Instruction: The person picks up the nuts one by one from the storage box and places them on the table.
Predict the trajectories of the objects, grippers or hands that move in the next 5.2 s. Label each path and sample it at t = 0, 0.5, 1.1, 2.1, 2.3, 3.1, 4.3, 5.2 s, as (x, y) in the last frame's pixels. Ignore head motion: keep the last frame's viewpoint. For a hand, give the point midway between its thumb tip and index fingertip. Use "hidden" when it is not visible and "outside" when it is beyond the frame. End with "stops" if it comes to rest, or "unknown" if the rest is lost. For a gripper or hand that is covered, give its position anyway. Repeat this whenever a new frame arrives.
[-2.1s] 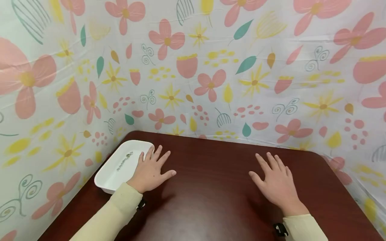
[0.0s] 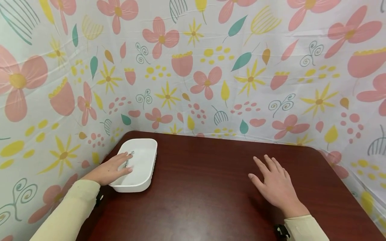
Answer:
white plastic storage box: (135, 165) (148, 163) (170, 165) (204, 183) (211, 184) (217, 185) stops
left hand: (138, 162) (148, 168) (162, 187) (189, 202) (195, 204) (203, 208) stops
right hand: (258, 166) (258, 166) (256, 166) (250, 165) (247, 163) (217, 163) (208, 166) (214, 171)

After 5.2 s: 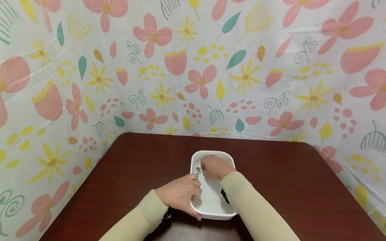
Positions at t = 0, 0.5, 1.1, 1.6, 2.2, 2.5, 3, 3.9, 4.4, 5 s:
small metal nut: (204, 169) (203, 172) (205, 165) (212, 159) (230, 160) (237, 159) (241, 164) (244, 175) stops
right hand: (211, 171) (212, 173) (213, 167) (220, 160) (237, 160) (243, 160) (247, 164) (250, 175) (252, 175) (251, 171)

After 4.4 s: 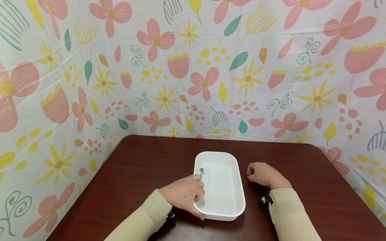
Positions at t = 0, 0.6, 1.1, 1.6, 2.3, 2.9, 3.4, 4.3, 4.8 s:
right hand: (255, 177) (255, 173) (252, 171) (243, 168) (222, 170) (214, 179) (210, 184) (206, 182) (210, 179)

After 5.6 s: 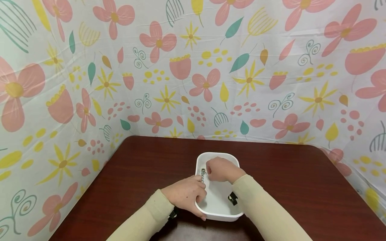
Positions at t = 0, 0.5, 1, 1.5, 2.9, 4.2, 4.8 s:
small metal nut: (209, 173) (214, 169) (229, 164) (245, 165) (257, 178) stops
right hand: (218, 175) (223, 171) (237, 167) (253, 166) (263, 177) (258, 171) (253, 170)

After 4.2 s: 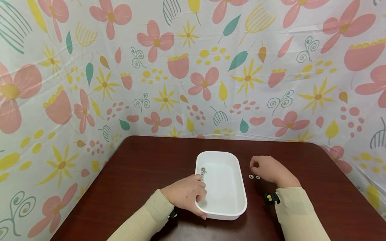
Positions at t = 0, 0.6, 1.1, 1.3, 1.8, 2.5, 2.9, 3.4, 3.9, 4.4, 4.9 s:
right hand: (257, 169) (252, 169) (243, 169) (237, 171) (223, 170) (213, 175) (212, 178) (210, 181) (212, 182) (214, 184) (215, 185)

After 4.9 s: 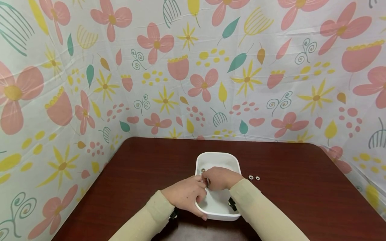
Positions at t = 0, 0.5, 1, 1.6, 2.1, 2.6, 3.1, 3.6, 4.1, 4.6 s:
small metal nut: hidden (205, 180) (207, 178) (212, 175) (224, 168) (237, 166) (248, 174) (251, 182) (259, 176) (263, 178)
right hand: (215, 186) (215, 185) (217, 182) (220, 175) (231, 168) (244, 166) (254, 172) (259, 180) (266, 176) (269, 176)

